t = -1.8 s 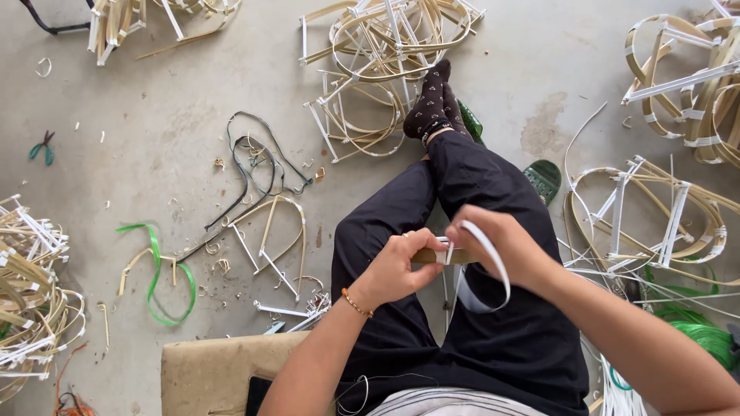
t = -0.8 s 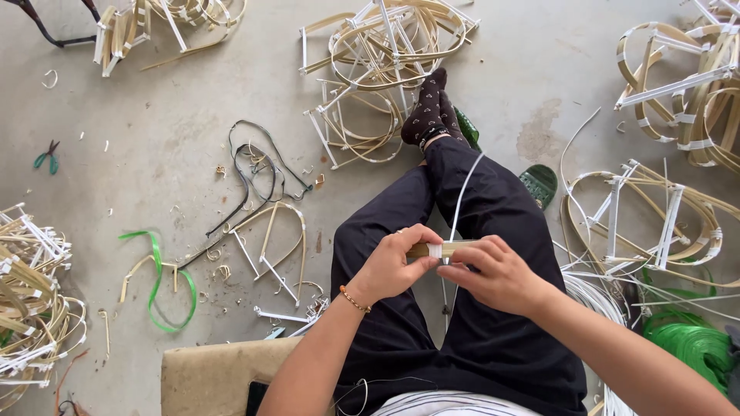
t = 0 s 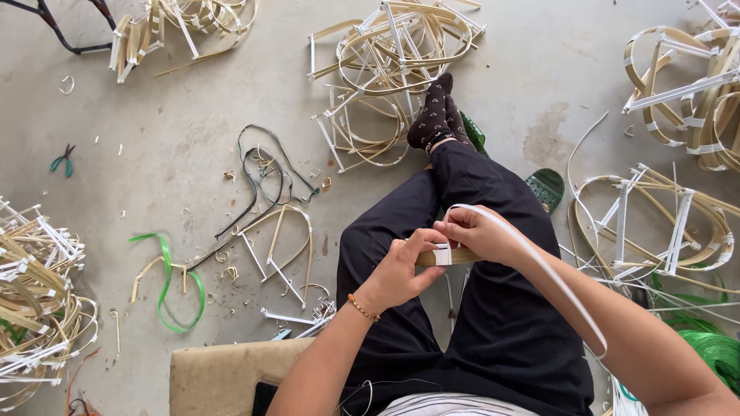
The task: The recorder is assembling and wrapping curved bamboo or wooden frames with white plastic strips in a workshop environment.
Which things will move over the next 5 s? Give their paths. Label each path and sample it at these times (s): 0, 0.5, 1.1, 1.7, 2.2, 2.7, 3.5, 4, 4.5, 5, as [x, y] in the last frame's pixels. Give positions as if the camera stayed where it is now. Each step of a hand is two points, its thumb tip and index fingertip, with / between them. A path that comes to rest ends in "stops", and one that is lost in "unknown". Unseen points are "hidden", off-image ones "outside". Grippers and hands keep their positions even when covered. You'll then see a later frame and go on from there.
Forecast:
U-shaped bamboo frame with white crossbars: [451, 255] [473, 235] [461, 183] [469, 212] [464, 234] [465, 241] [477, 248] [466, 253] [467, 253] [451, 254]
white plastic strip: [534, 254] [503, 215] [482, 199] [453, 176] [453, 186] [453, 246] [461, 196] [388, 181] [388, 213] [454, 260]
left hand: [444, 270]/[444, 242] [443, 241]/[460, 230] [388, 162]/[387, 162] [433, 210]/[453, 195] [442, 239]/[445, 226] [450, 246]/[451, 230] [463, 257]/[466, 244] [451, 267]/[442, 243] [450, 261]/[452, 242] [445, 267]/[453, 252]
right hand: [437, 225]/[448, 239] [451, 202]/[453, 212] [615, 118]/[602, 105] [487, 210]/[496, 201] [475, 244]/[484, 235] [483, 258]/[491, 234] [455, 203]/[467, 209] [386, 187]/[398, 191] [433, 203]/[429, 188] [451, 287]/[437, 280]

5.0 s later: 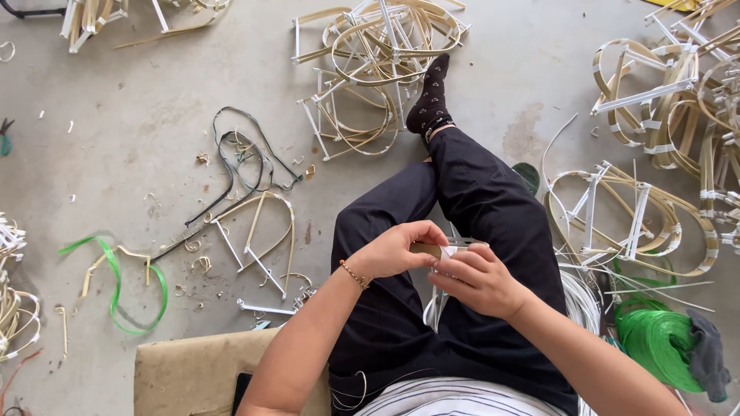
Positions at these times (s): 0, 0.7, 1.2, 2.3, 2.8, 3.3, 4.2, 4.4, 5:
white plastic strip: [446, 257] [501, 192] [484, 215] [515, 239] [486, 237] [468, 226] [433, 225] [458, 317] [490, 248]
left hand: [435, 264]/[442, 249] [449, 268]/[444, 245] [438, 259]/[442, 247] [447, 272]/[437, 255] [453, 267]/[432, 242] [455, 269]/[433, 245] [435, 244]/[423, 228] [435, 242]/[422, 225] [432, 239]/[422, 224]
right hand: [442, 283]/[431, 276] [464, 228]/[460, 240] [467, 272]/[463, 262] [518, 178]/[515, 171] [451, 238]/[444, 236] [442, 247]/[442, 241] [444, 287]/[438, 280] [528, 288]/[525, 270] [445, 243]/[449, 241]

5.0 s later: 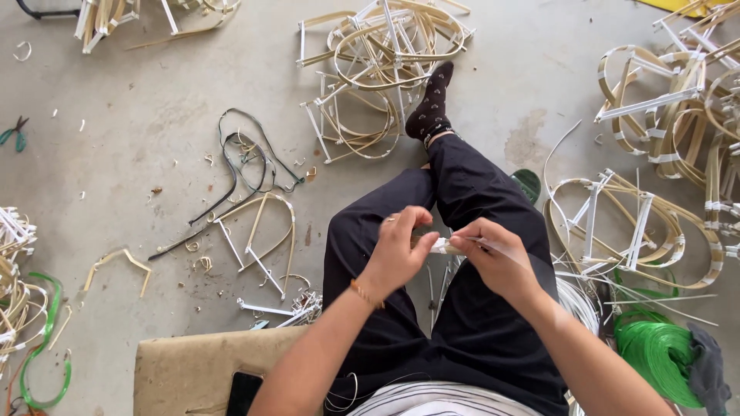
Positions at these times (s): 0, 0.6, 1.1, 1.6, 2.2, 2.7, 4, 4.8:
U-shaped bamboo frame with white crossbars: [446, 245] [497, 234] [475, 311] [463, 289] [495, 271] [423, 214] [512, 269] [478, 241]
white plastic strip: [497, 252] [547, 290] [575, 359] [603, 245] [419, 203] [466, 224] [447, 272] [431, 257]
left hand: [439, 240]/[430, 226] [463, 269]/[481, 253] [451, 319]/[459, 300] [437, 260]/[459, 246] [413, 254]/[420, 253] [418, 260]/[423, 259] [438, 272]/[443, 271] [445, 273]/[445, 271]
right hand: [452, 245]/[456, 243] [516, 279]/[505, 268] [512, 344]/[505, 344] [524, 283]/[508, 277] [428, 254]/[405, 233] [487, 237]/[484, 240] [446, 282]/[443, 272] [469, 279]/[460, 265]

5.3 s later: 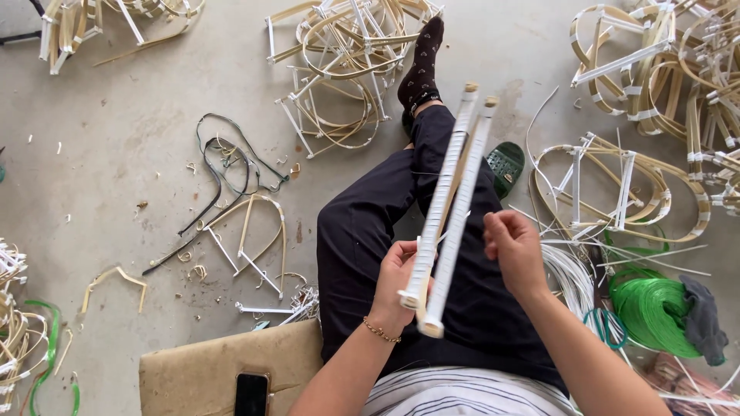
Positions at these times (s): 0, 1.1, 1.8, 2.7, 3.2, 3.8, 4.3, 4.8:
U-shaped bamboo frame with white crossbars: [445, 220] [538, 269] [544, 269] [549, 276] [537, 260] [409, 242] [411, 241] [415, 283]
white plastic strip: [453, 231] [426, 237] [432, 232] [428, 229] [429, 230] [429, 254] [429, 258] hidden
left hand: [423, 248]/[425, 247] [428, 246]/[431, 245] [428, 237]/[433, 239] [431, 241]/[432, 242] [428, 238]/[433, 238] [413, 255]/[417, 251] [424, 256]/[426, 257] [417, 259]/[424, 267]
right hand: [491, 217]/[486, 221] [427, 253]/[424, 241] [434, 244]/[436, 235] [432, 242]/[431, 232] [435, 246]/[428, 236] [437, 252]/[436, 232] [436, 256]/[436, 247] [439, 264]/[446, 265]

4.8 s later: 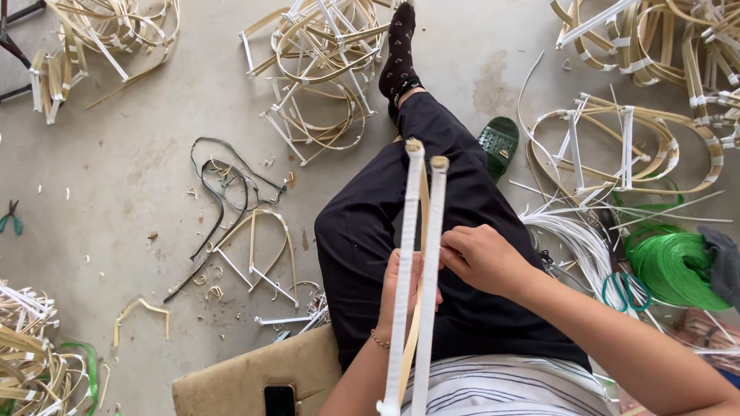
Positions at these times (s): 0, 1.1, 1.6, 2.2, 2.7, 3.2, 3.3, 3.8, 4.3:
U-shaped bamboo frame with white crossbars: [416, 277] [409, 305] [393, 243] [439, 237] [456, 232] [433, 161] [425, 172] [431, 230] [436, 284]
white plastic strip: hidden [501, 324] [496, 267] [544, 247] [532, 257] hidden hidden hidden hidden
teal-handled scissors: [621, 280] [621, 280] [613, 284] [601, 287] [611, 252] [618, 279] [634, 289] stops
left hand: [414, 254]/[423, 260] [444, 329]/[450, 331] [442, 259]/[466, 262] [493, 236]/[512, 233] [495, 245]/[512, 244] [390, 213]/[413, 223] [395, 234]/[401, 244] unknown
right hand: [437, 255]/[446, 255] [518, 334]/[552, 333] [617, 312]/[627, 292] [559, 312]/[559, 279] [535, 304]/[538, 270] [586, 308]/[584, 297] [584, 270]/[584, 267] [607, 201]/[604, 204] [551, 216]/[547, 217]

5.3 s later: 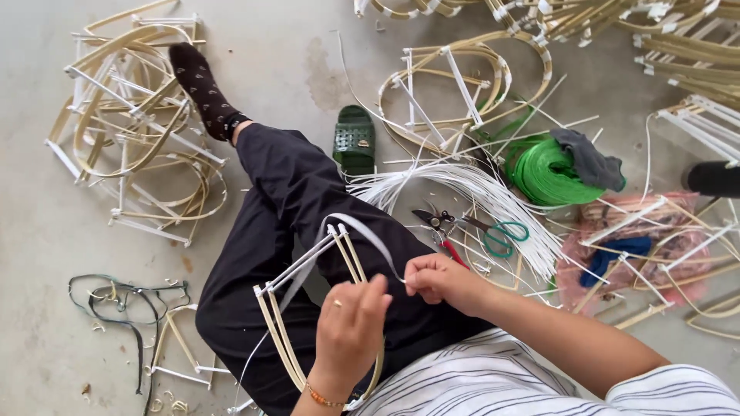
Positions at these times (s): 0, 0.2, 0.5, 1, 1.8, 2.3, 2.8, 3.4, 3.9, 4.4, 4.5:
U-shaped bamboo frame with white crossbars: [314, 318] [314, 318] [314, 318] [314, 318] [314, 318] [314, 318] [326, 299] [317, 299] [318, 294] [310, 307] [308, 309]
teal-handled scissors: [495, 233] [495, 233] [492, 222] [491, 239] [483, 211] [448, 269] stops
white plastic strip: [335, 220] [331, 218] [303, 221] [287, 217] [282, 227] [248, 306] [406, 192] [315, 206] [328, 199] [381, 358] [383, 361]
left hand: [388, 303]/[391, 273] [402, 304]/[410, 287] [388, 285]/[391, 285] [388, 272]/[398, 273] [378, 274]/[377, 268] outside [340, 360]/[329, 346] [271, 329]/[287, 335] [286, 327]/[286, 312] [293, 339]/[287, 321] [289, 341]/[286, 318]
right hand: [413, 286]/[415, 294] [423, 291]/[425, 303] [499, 234]/[490, 212] [479, 255]/[478, 228] [475, 226]/[467, 194] [441, 201]/[441, 198] [515, 155]/[501, 163] [319, 253]/[312, 253] [334, 240]/[329, 239] [320, 341]/[307, 347] [318, 339]/[304, 345]

